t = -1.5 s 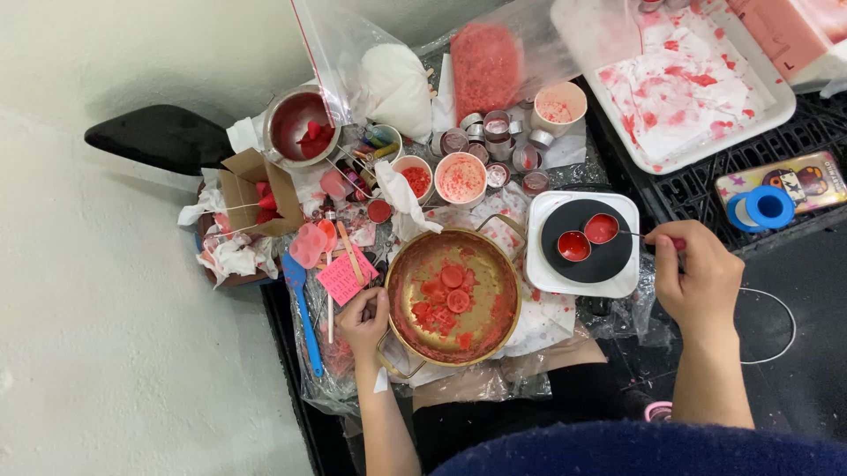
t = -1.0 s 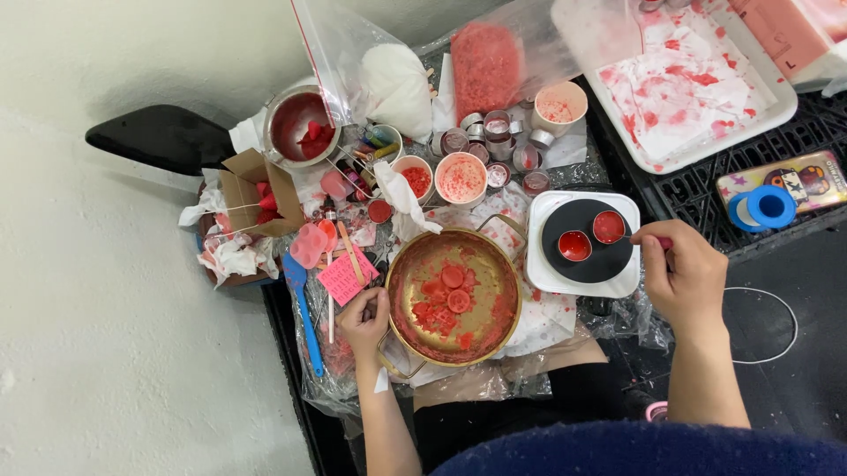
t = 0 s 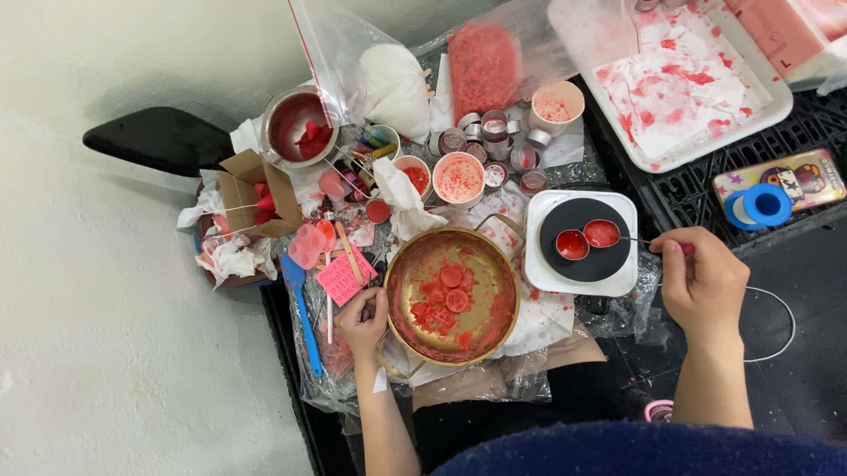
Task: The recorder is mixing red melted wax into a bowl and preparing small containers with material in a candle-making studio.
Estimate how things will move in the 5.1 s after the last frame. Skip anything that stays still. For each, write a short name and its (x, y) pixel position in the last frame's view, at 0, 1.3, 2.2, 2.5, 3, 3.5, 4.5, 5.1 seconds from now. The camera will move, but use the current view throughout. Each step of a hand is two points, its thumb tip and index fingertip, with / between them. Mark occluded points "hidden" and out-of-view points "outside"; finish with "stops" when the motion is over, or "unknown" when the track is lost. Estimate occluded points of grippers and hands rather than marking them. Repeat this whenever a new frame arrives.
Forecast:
pink-handled metal pick: (662, 245) (653, 241) (651, 244) (645, 252) (644, 251) (646, 251) (654, 245) (654, 244)
right hand: (670, 236)/(664, 243) (654, 236)/(650, 239) (653, 240)/(649, 243) (647, 246)/(643, 247) (645, 244)/(639, 250) (648, 245)/(642, 246) (658, 239)/(652, 240) (657, 240)/(649, 239)

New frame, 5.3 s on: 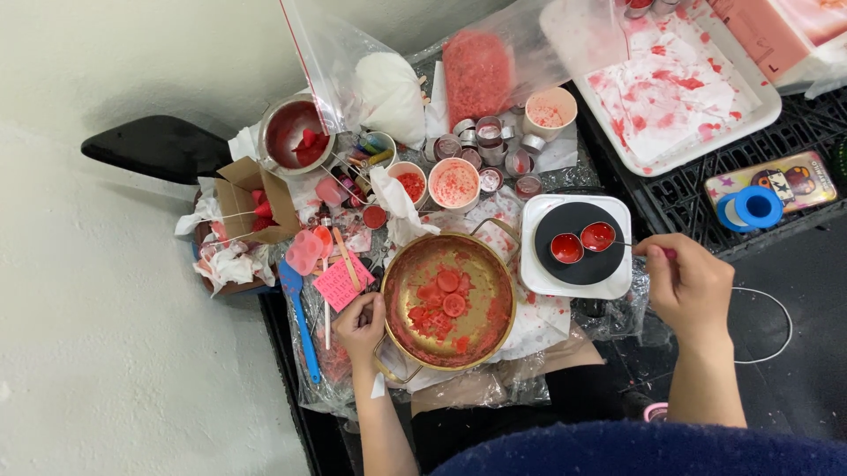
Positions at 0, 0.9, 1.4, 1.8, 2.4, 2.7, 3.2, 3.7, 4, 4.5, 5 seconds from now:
pink-handled metal pick: (648, 249) (613, 261) (614, 258) (607, 265) (621, 262) (606, 268) (651, 251) (646, 250) (644, 252) (651, 250) (658, 251)
right hand: (652, 242)/(644, 243) (617, 257)/(607, 256) (614, 253)/(609, 254) (606, 262)/(601, 261) (626, 260)/(620, 257) (605, 267)/(601, 263) (657, 246)/(648, 248) (645, 250)/(640, 256) (642, 251)/(638, 256) (653, 249)/(647, 254) (662, 250)/(654, 255)

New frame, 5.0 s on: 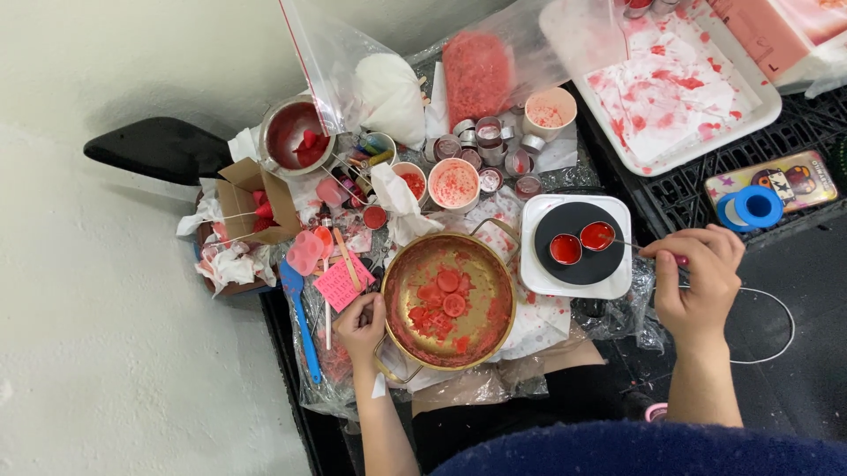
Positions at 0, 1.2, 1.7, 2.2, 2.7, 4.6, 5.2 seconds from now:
pink-handled metal pick: (655, 251) (621, 263) (567, 304) (545, 315) (538, 319) (533, 330) (543, 312)
right hand: (660, 250)/(651, 255) (627, 263)/(619, 262) (572, 304)/(564, 301) (554, 320)/(545, 315) (538, 321)/(538, 320) (541, 336)/(541, 333) (544, 304)/(552, 308)

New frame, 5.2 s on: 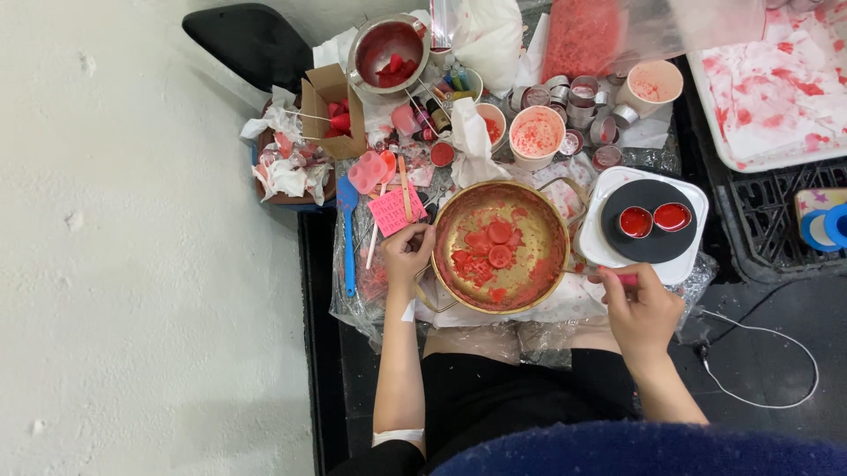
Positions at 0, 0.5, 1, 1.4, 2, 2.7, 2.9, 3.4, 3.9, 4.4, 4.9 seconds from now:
pink-handled metal pick: (601, 276) (616, 275) (600, 270) (583, 274) (582, 275) (572, 279) (590, 276) (592, 264) (567, 266) (540, 272) (535, 279)
left hand: (430, 227)/(428, 228) (429, 227)/(427, 228) (411, 236)/(410, 233) (433, 247)/(424, 238) (435, 246)/(429, 237) (425, 244)/(419, 235) (426, 243)/(420, 235) (427, 243)/(421, 235) (406, 245)/(401, 238) (449, 252)/(447, 239) (507, 263)/(511, 258)
right hand: (604, 268)/(611, 275) (613, 262)/(620, 272) (600, 263)/(606, 266) (576, 270)/(593, 270) (575, 271)/(577, 269) (587, 285)/(584, 280) (602, 279)/(603, 271) (587, 267)/(586, 255) (564, 269)/(557, 259) (535, 282)/(528, 263) (531, 284)/(530, 271)

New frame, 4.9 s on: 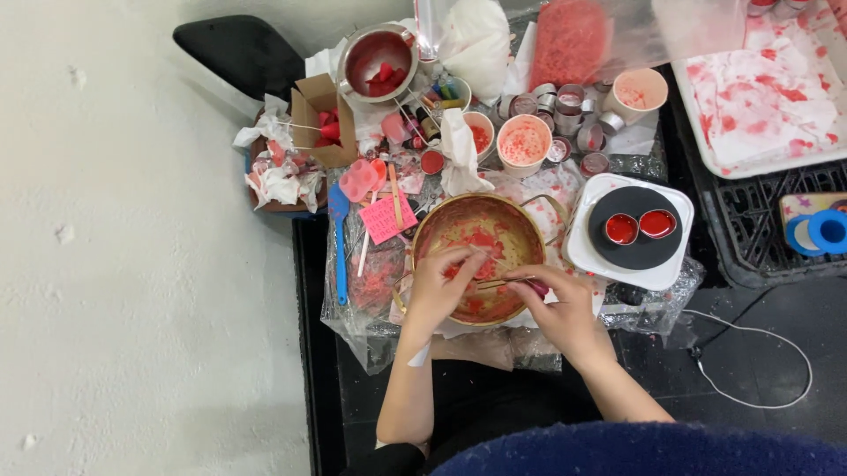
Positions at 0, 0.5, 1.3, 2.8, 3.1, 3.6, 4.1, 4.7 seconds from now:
small metal wax tin: (621, 229) (621, 229) (621, 229) (467, 247) (471, 243) (466, 246) (566, 125) (570, 97)
pink-handled metal pick: (516, 280) (434, 256) (411, 235) (409, 236) (410, 238) (414, 240) (424, 240) (424, 242)
metal tweezers: (487, 284) (672, 266) (648, 245) (506, 260) (509, 258) (503, 259) (612, 130) (603, 86)
left hand: (488, 265)/(493, 260) (423, 241)/(438, 244) (408, 248)/(412, 231) (408, 248)/(411, 233) (408, 249)/(412, 234) (410, 250)/(415, 236) (417, 252)/(420, 240) (418, 255)/(420, 243)
right hand: (512, 285)/(512, 273) (645, 260)/(656, 253) (629, 247)/(638, 239) (507, 261)/(503, 262) (510, 257)/(505, 259) (506, 257)/(500, 261) (596, 140)/(607, 134) (591, 100)/(601, 83)

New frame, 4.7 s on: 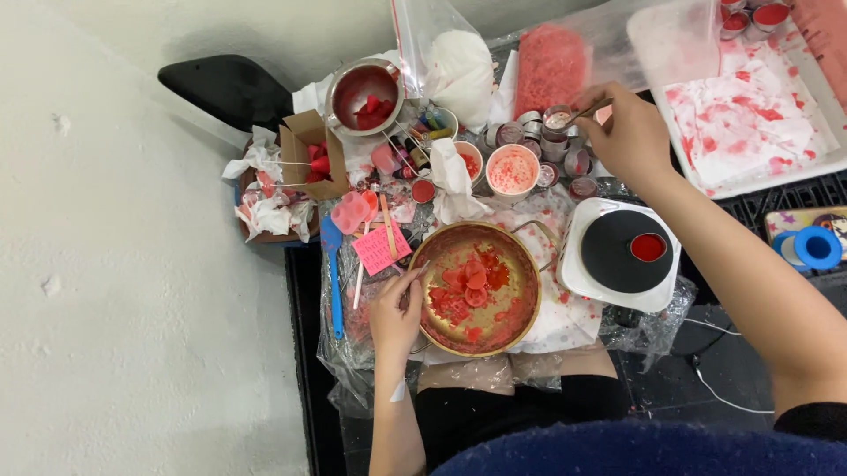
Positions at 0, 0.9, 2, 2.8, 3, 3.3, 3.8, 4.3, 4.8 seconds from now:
small metal wax tin: (647, 247) (647, 247) (620, 247) (463, 275) (457, 274) (455, 275) (458, 275) stops
pink-handled metal pick: (422, 268) (419, 269) (423, 268) (410, 267) (398, 268) (406, 271) (411, 272) stops
metal tweezers: (589, 111) (678, 256) (658, 266) (502, 279) (497, 279) (495, 280) (498, 281) (499, 275) (500, 274)
left hand: (417, 282)/(418, 270) (417, 280)/(418, 268) (418, 281)/(417, 269) (408, 279)/(414, 267) (395, 280)/(399, 267) (401, 281)/(406, 270) (406, 282)/(412, 271) stops
right hand: (578, 125)/(587, 108) (660, 265)/(670, 251) (644, 268)/(650, 259) (501, 282)/(501, 282) (497, 279)/(496, 281) (497, 278)/(495, 281) (501, 280)/(495, 281) (502, 275)/(500, 279) (502, 273)/(500, 277)

